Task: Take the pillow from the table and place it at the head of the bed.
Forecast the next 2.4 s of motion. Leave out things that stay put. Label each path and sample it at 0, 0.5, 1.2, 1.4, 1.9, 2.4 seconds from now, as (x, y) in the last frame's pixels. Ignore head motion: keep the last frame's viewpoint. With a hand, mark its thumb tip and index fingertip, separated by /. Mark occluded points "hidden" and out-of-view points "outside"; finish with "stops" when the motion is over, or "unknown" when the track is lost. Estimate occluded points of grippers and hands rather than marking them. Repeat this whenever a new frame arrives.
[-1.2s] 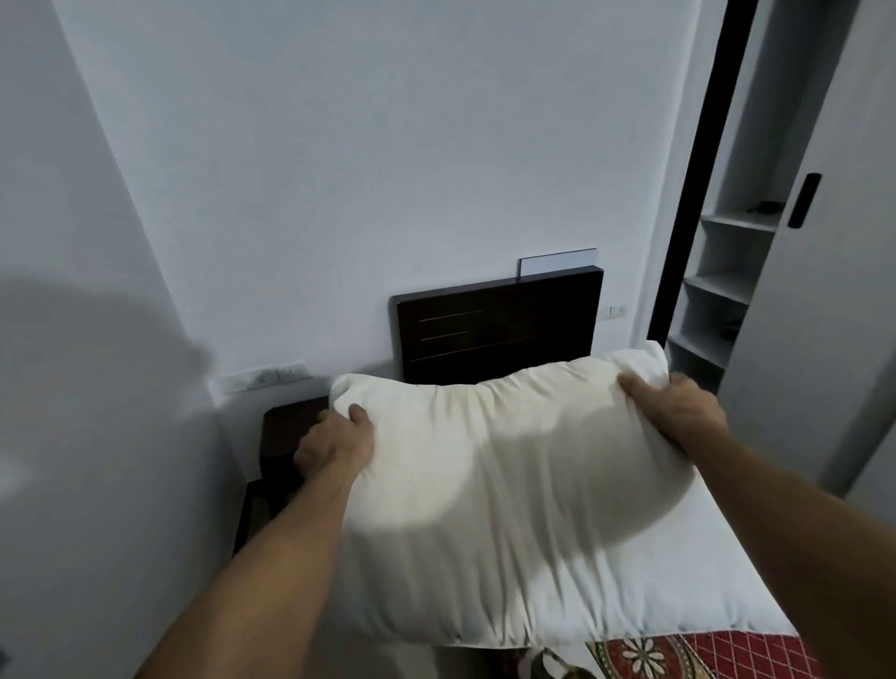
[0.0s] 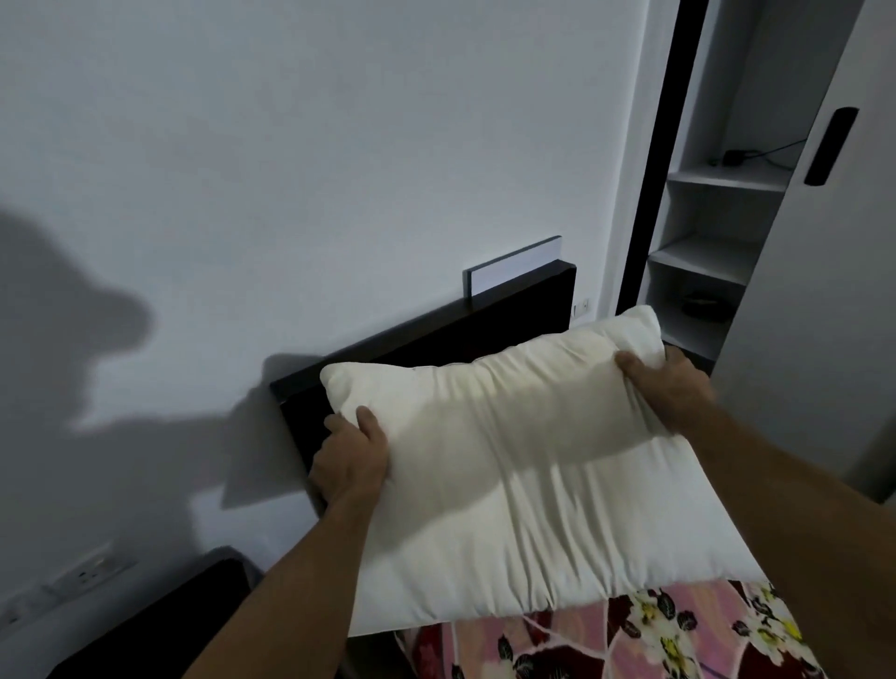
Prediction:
white pillow: (525, 476) (503, 383) (476, 387) (476, 381) (476, 383) (478, 369)
left hand: (360, 408)/(338, 427) (410, 388)/(397, 397) (413, 419)/(406, 430) (416, 419)/(406, 425) (418, 421)/(397, 424) (441, 369)/(421, 358)
right hand: (622, 349)/(661, 351) (577, 331)/(605, 328) (546, 349)/(550, 347) (543, 342)/(550, 343) (534, 344)/(546, 336) (506, 356)/(511, 341)

